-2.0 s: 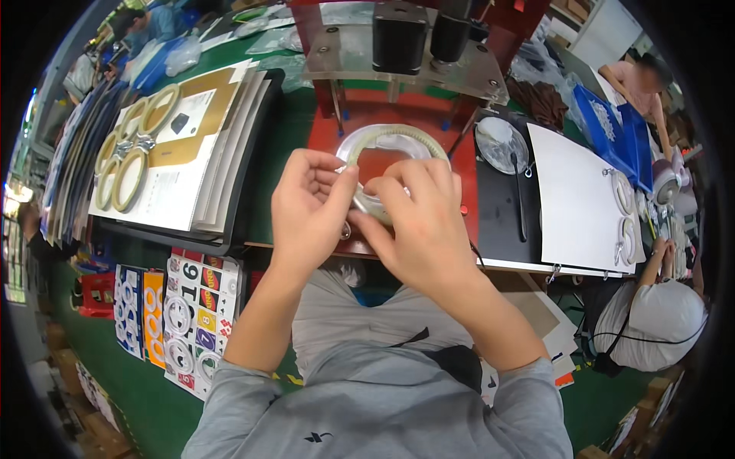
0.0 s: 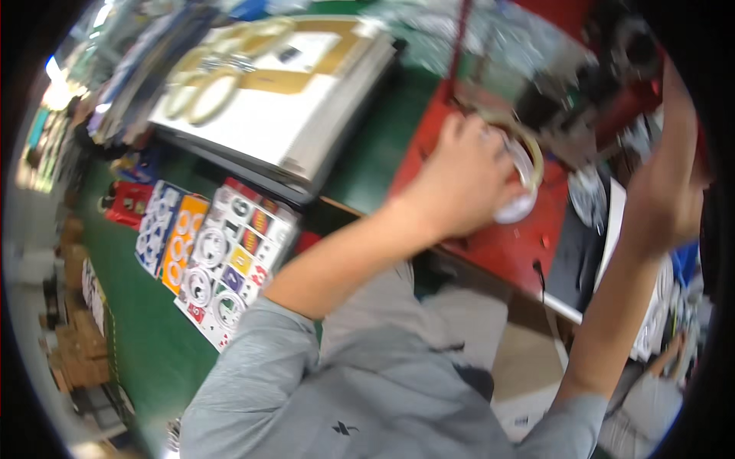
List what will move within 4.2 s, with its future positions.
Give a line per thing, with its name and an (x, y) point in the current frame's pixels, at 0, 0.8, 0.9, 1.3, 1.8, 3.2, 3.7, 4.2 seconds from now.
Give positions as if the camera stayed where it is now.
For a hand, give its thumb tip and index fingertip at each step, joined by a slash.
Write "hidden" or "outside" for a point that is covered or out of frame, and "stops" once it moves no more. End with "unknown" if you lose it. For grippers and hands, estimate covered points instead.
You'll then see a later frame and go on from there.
left hand: (518, 193)/(512, 164) (406, 162)/(404, 151) (405, 162)/(404, 153) (406, 163)/(405, 160) (406, 167)/(405, 161) (461, 188)/(466, 181) (452, 193)/(458, 185) (459, 191)/(461, 183)

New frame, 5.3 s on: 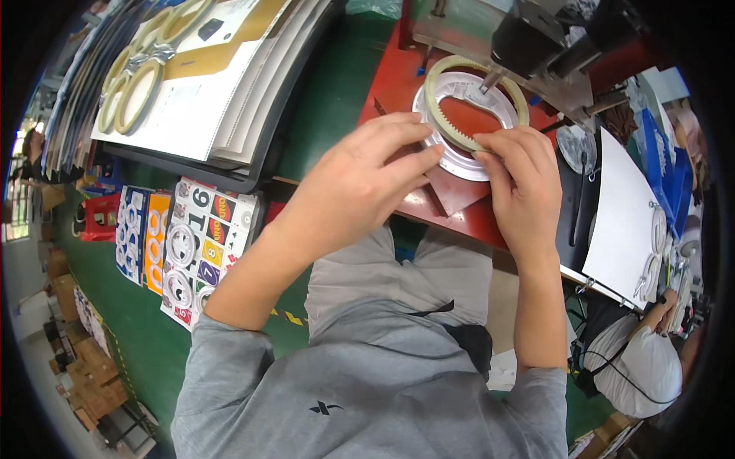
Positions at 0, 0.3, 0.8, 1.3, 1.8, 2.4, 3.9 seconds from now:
beige toothed ring with metal clamp: (475, 106) (484, 111) (469, 122) (469, 119) (468, 131) (473, 129) (458, 163)
white plastic ring plate: (465, 126) (465, 126) (472, 126) (473, 124) (466, 134) (470, 129) (458, 166)
left hand: (418, 176)/(437, 150) (418, 175)/(439, 148) (414, 154)/(415, 133) (429, 108)/(435, 88) (429, 111)/(438, 95) (435, 110)/(436, 93) (415, 231)/(412, 180)
right hand: (484, 156)/(488, 142) (477, 164)/(480, 148) (456, 166)/(463, 153) (460, 171)/(460, 154) (478, 126)/(506, 93) (476, 126)/(502, 91) (656, 166)/(642, 130)

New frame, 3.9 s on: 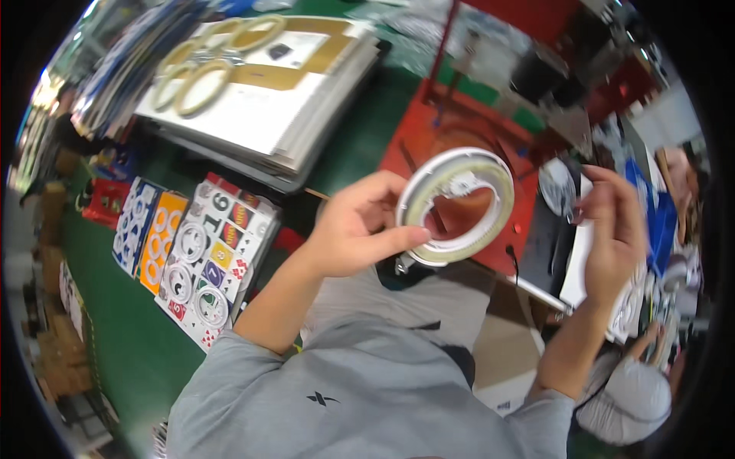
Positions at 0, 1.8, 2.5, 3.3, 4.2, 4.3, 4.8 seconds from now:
beige toothed ring with metal clamp: (456, 207) (622, 262) stops
white plastic ring plate: (456, 207) (622, 262) stops
left hand: (424, 237)/(425, 202) (377, 251)/(389, 250) (367, 242)/(391, 253) (354, 233)/(377, 244) (347, 224)/(369, 226) (346, 228)/(362, 228) (337, 242)/(335, 236)
right hand: (604, 189)/(594, 166) (615, 278)/(605, 279) (353, 280)/(354, 264) (340, 262)/(348, 239) (374, 258)/(380, 242) (379, 255)/(387, 240) (380, 224)/(388, 220)

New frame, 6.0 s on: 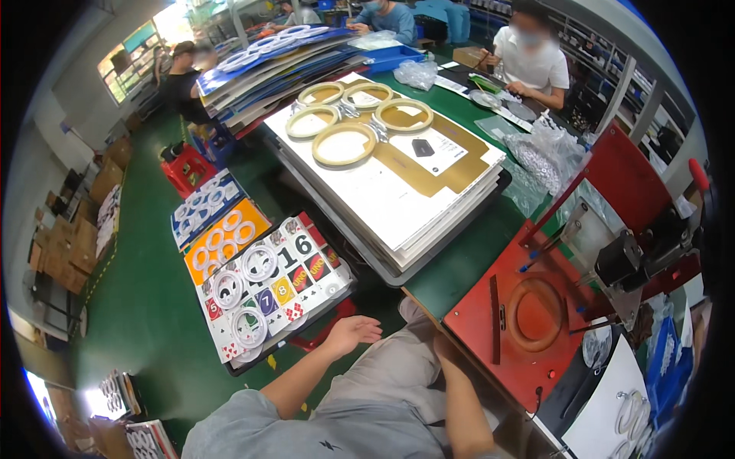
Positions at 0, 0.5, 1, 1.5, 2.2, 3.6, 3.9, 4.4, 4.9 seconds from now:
white plastic ring plate: (260, 262) (260, 262) (259, 260) (268, 262) (430, 347) (540, 317) stops
beige toothed ring with metal clamp: (345, 143) (345, 143) (345, 143) (345, 143) (345, 143) (358, 269) (374, 359) (425, 387) (497, 390)
left hand: (369, 326)/(377, 324) (369, 324)/(372, 318) (288, 272)/(276, 257) (279, 276)/(271, 259) (402, 340)/(423, 316) (361, 295)/(344, 290) (370, 327)/(372, 343) (413, 351)/(417, 352) (454, 379)/(470, 367)
right hand: (437, 323)/(443, 317) (429, 374)/(434, 379) (401, 364)/(401, 364) (397, 366)/(398, 366) (442, 389)/(440, 360) (452, 382)/(455, 367) (358, 398)/(363, 377) (456, 390)/(438, 399) (525, 388)/(535, 361)

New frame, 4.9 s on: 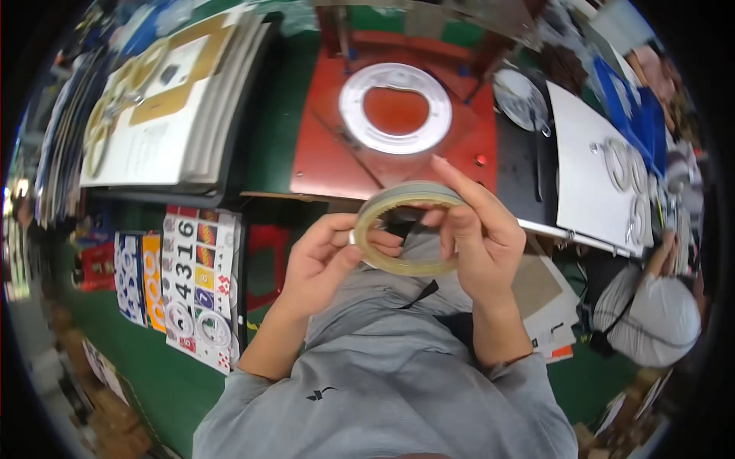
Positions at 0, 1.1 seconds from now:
beige toothed ring with metal clamp: (411, 229) (437, 251)
left hand: (357, 247)/(370, 219) (396, 254)/(407, 226)
right hand: (449, 205)/(438, 165) (480, 213)/(482, 239)

